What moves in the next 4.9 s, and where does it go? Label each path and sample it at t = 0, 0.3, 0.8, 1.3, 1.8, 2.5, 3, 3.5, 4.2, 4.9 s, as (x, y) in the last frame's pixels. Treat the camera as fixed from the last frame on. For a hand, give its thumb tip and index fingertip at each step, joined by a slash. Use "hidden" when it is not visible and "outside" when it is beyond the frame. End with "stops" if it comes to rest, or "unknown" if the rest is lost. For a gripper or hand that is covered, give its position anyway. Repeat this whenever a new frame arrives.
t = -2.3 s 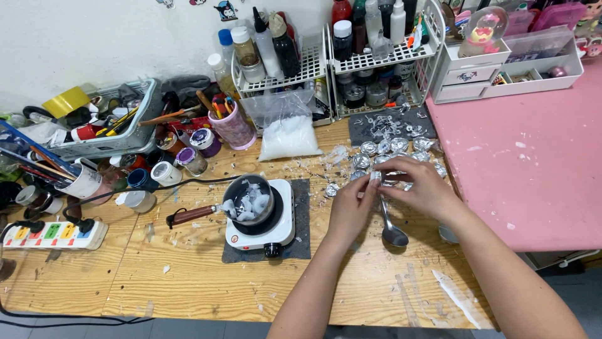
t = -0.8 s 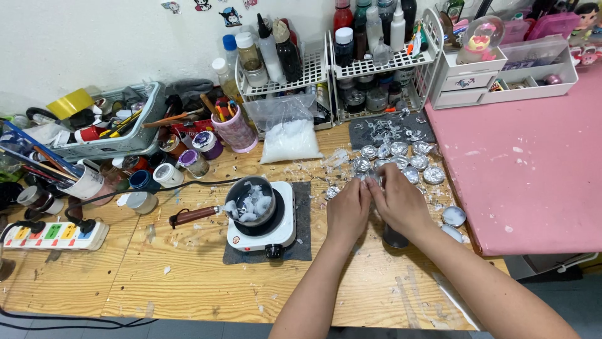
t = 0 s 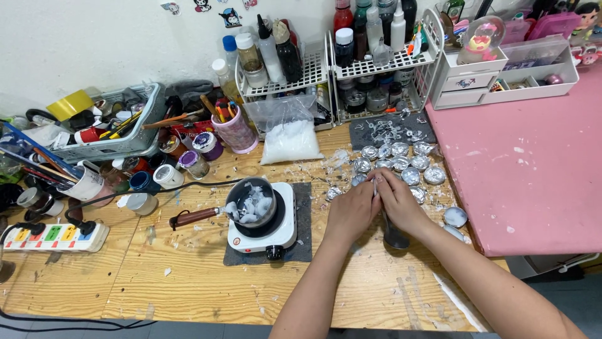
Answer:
foil tealight cup: (374, 184) (374, 184) (375, 182) (377, 185) (383, 181) (364, 193) (356, 192) (352, 190) (350, 183) (358, 186)
white wax chunk: hidden hidden hidden hidden (363, 184) (295, 193) hidden hidden hidden hidden
left hand: (378, 195)/(368, 194) (374, 190)/(370, 194) (375, 187)/(371, 200) (375, 186)/(374, 197) (352, 178)/(368, 188) (299, 201)/(294, 202) (299, 200)/(297, 195) (344, 183)/(347, 191) (337, 184)/(340, 196) (359, 192)/(354, 206)
right hand: (376, 178)/(368, 181) (378, 177)/(367, 181) (382, 175)/(366, 181) (382, 177)/(366, 179) (393, 166)/(370, 170) (368, 191)/(359, 182) (363, 198)/(358, 180) (358, 201)/(353, 181) (353, 196)/(351, 165) (362, 187)/(353, 186)

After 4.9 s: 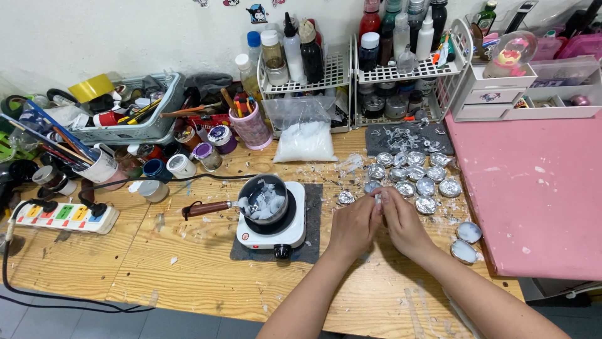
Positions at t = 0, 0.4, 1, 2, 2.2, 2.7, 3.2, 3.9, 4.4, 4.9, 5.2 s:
foil tealight cup: (378, 198) (380, 197) (376, 195) (376, 198) (377, 198) (387, 197) (387, 196) (382, 191) (371, 189) (362, 190) (356, 185)
metal spoon: (405, 247) (405, 247) (405, 247) (405, 247) (405, 247) (405, 247) (405, 247) (405, 247) (405, 247) (402, 228) (410, 187)
left hand: (379, 205)/(372, 218) (372, 198)/(374, 209) (372, 200)/(369, 198) (380, 206)/(368, 209) (375, 204)/(374, 202) (372, 198)/(374, 201) (286, 191)/(276, 181) (382, 196)/(378, 195) (358, 190)/(374, 189) (351, 186)/(368, 179) (345, 184)/(357, 177)
right hand: (382, 199)/(372, 197) (392, 191)/(370, 190) (381, 202)/(378, 185) (382, 199)/(375, 192) (384, 198)/(375, 191) (388, 198)/(375, 190) (391, 192)/(377, 186) (390, 192)/(381, 185) (401, 184)/(400, 189) (401, 216)/(413, 218) (415, 180)/(409, 170)

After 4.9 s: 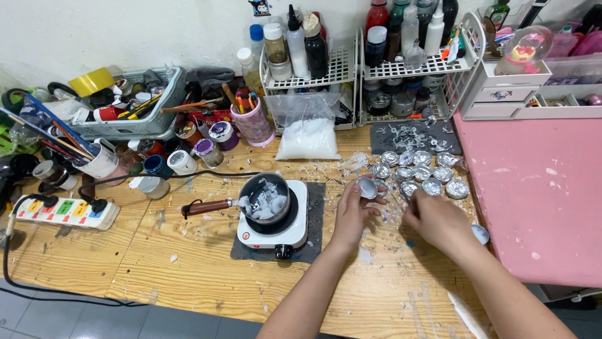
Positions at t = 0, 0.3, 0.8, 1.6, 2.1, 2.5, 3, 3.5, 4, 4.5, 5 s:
metal spoon: (407, 229) (417, 188) (457, 190) (397, 231) (420, 204) (410, 214) (389, 235) (412, 215) (421, 201) (418, 212) (422, 205)
left hand: (356, 184)/(373, 177) (350, 182)/(362, 174) (358, 185)/(371, 185) (354, 187)/(358, 180) (352, 187)/(359, 185) (353, 183)/(361, 178) (349, 185)/(354, 182) (350, 186)/(355, 186) (349, 184)/(362, 187) (353, 183)/(360, 192) (350, 183)/(359, 196)
right hand: (406, 215)/(419, 218) (423, 180)/(416, 170) (433, 182)/(420, 184) (379, 212)/(381, 205) (394, 192)/(391, 200) (389, 199)/(386, 197) (370, 217)/(373, 206) (388, 198)/(385, 199) (396, 192)/(394, 197) (397, 197)/(396, 199) (405, 190)/(401, 194)

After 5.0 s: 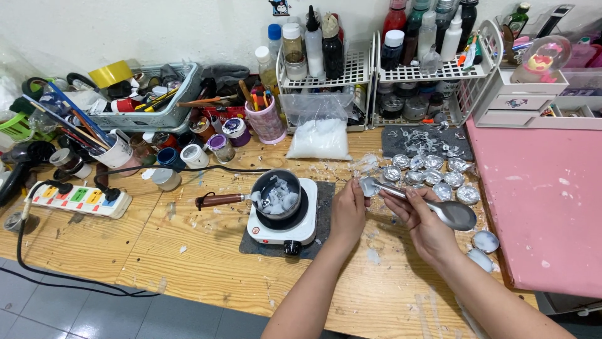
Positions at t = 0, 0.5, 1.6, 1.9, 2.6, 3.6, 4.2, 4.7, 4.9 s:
foil tealight cup: (369, 186) (367, 184) (371, 188) (367, 186) (371, 189) (388, 200) stops
metal spoon: (430, 204) (429, 202) (435, 194) (430, 196) (419, 221) (384, 235) stops
left hand: (358, 182)/(366, 195) (354, 181)/(367, 199) (356, 182)/(371, 196) (352, 181)/(367, 195) (363, 183)/(371, 190) (382, 194)/(378, 191) (384, 193)/(381, 192) (376, 185)/(379, 189) (373, 184)/(377, 186)
right hand: (413, 190)/(408, 195) (413, 190)/(410, 195) (419, 183)/(418, 189) (416, 183)/(413, 188) (412, 212)/(401, 198) (396, 205)/(391, 196) (398, 205)/(394, 193) (398, 206)/(398, 187) (394, 208)/(396, 188)

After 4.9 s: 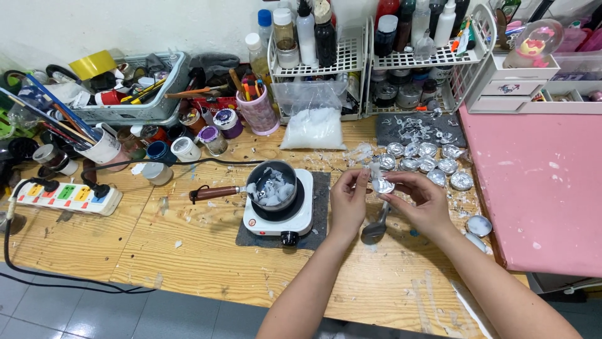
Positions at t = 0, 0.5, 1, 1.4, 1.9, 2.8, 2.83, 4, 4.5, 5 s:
foil tealight cup: (383, 186) (376, 188) (364, 183) (365, 181) (366, 179) (376, 179) (376, 179) (385, 189) (391, 179) (388, 182)
small wax fragment: hidden (394, 177) (339, 174) (285, 172) hidden hidden hidden hidden hidden hidden
left hand: (366, 173)/(371, 175) (366, 173)/(369, 175) (352, 172)/(356, 174) (360, 172)/(366, 163) (355, 171)/(357, 174) (368, 174)/(369, 170) (370, 174)/(370, 170) (365, 173)/(371, 176) (374, 176)/(379, 181) (377, 179)/(380, 181)
right hand: (388, 197)/(390, 177) (403, 180)/(396, 174) (382, 198)/(386, 191) (301, 172)/(299, 162) (377, 216)/(379, 209) (381, 193)/(383, 175) (381, 192)/(382, 175) (391, 185)/(386, 180) (402, 177)/(399, 171) (401, 179)/(397, 174)

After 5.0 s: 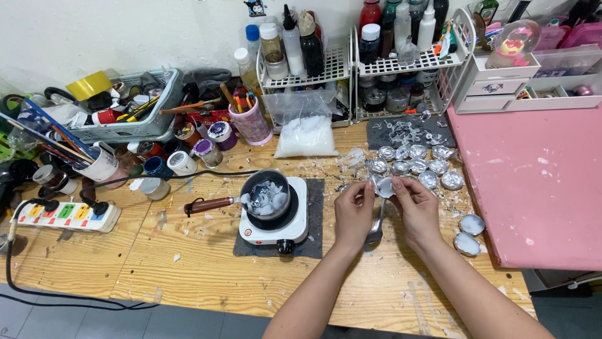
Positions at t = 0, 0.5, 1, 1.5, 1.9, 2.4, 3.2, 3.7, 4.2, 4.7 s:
foil tealight cup: (384, 188) (379, 189) (374, 190) (376, 189) (378, 188) (380, 187) (365, 200) stops
round white wax disc: (385, 188) (380, 189) (394, 181) (305, 196) (269, 197) stops
left hand: (373, 186)/(375, 187) (371, 187)/(374, 186) (362, 182)/(368, 184) (371, 195)/(368, 194) (369, 193)/(370, 187) (378, 194)/(377, 188) (299, 249)/(288, 245) (292, 246)/(282, 252) (297, 248)/(280, 251) (299, 250)/(282, 247)
right hand: (397, 184)/(392, 179) (391, 189)/(386, 182) (402, 184)/(399, 176) (312, 192)/(311, 188) (344, 160)/(339, 154) (397, 192)/(396, 183) (375, 205)/(376, 198) stops

